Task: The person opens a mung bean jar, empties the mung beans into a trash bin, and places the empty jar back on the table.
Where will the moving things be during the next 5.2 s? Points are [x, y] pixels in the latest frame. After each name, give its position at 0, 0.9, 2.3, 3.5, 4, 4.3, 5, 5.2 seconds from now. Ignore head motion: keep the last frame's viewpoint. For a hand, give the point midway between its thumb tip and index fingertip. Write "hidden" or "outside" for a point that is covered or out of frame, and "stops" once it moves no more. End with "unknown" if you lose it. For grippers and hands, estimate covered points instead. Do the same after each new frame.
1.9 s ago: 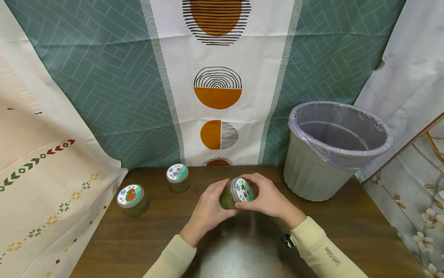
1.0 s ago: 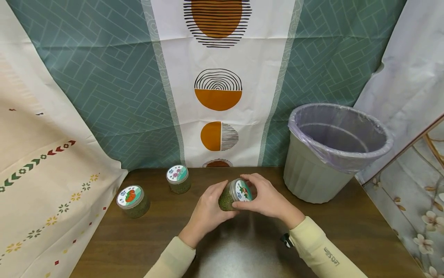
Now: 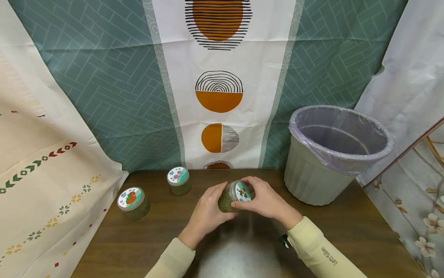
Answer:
clear mung bean jar: [231, 198] [231, 197] [228, 199] [225, 198] [214, 194] [211, 194] [208, 195] [208, 195]
jar lid with picture label and white lining: [241, 193] [242, 192] [239, 194] [241, 185] [246, 178] [248, 180] [231, 191] [230, 192]
left hand: [230, 198] [231, 198] [228, 201] [222, 200] [211, 196] [209, 196] [205, 197] [205, 197]
right hand: [234, 194] [236, 186] [234, 193] [233, 185] [241, 178] [244, 180] [228, 191] [227, 193]

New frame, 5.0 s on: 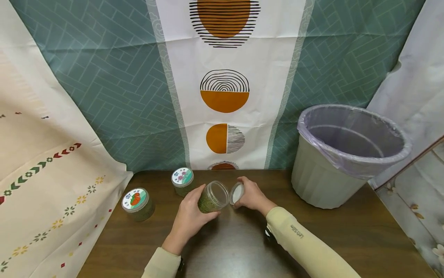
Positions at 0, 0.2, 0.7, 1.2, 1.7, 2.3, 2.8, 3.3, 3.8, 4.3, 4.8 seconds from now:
clear mung bean jar: [213, 197] [213, 197] [212, 198] [211, 196] [212, 195] [212, 193] [212, 194] [212, 195] [211, 193] [212, 189] [210, 176]
gray trash bin with purple liner: [343, 157] [343, 157] [343, 157] [343, 157] [343, 157] [343, 157] [343, 157] [344, 157] [339, 158] [328, 160] [309, 162]
left hand: [210, 199] [210, 199] [209, 200] [209, 199] [210, 197] [211, 196] [210, 197] [210, 198] [210, 195] [211, 192] [208, 179]
right hand: [233, 192] [233, 195] [234, 199] [237, 189] [261, 145] [336, 107] [391, 110] [400, 133] [395, 137] [377, 138] [354, 137]

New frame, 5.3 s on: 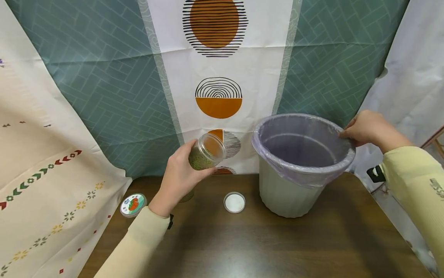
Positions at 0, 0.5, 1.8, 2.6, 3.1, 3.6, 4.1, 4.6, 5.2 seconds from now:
clear mung bean jar: [207, 153] [227, 129] [254, 109] [257, 105] [258, 108] [259, 108] [259, 109] [259, 109] [265, 107]
left hand: [206, 155] [223, 132] [251, 109] [254, 106] [253, 105] [253, 105] [253, 103] [253, 102] [260, 100]

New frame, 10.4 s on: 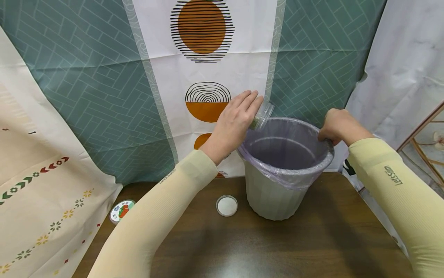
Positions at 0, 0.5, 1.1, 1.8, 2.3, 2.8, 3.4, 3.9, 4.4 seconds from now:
left hand: [252, 104] [253, 104] [254, 104] [257, 104] [260, 104] stops

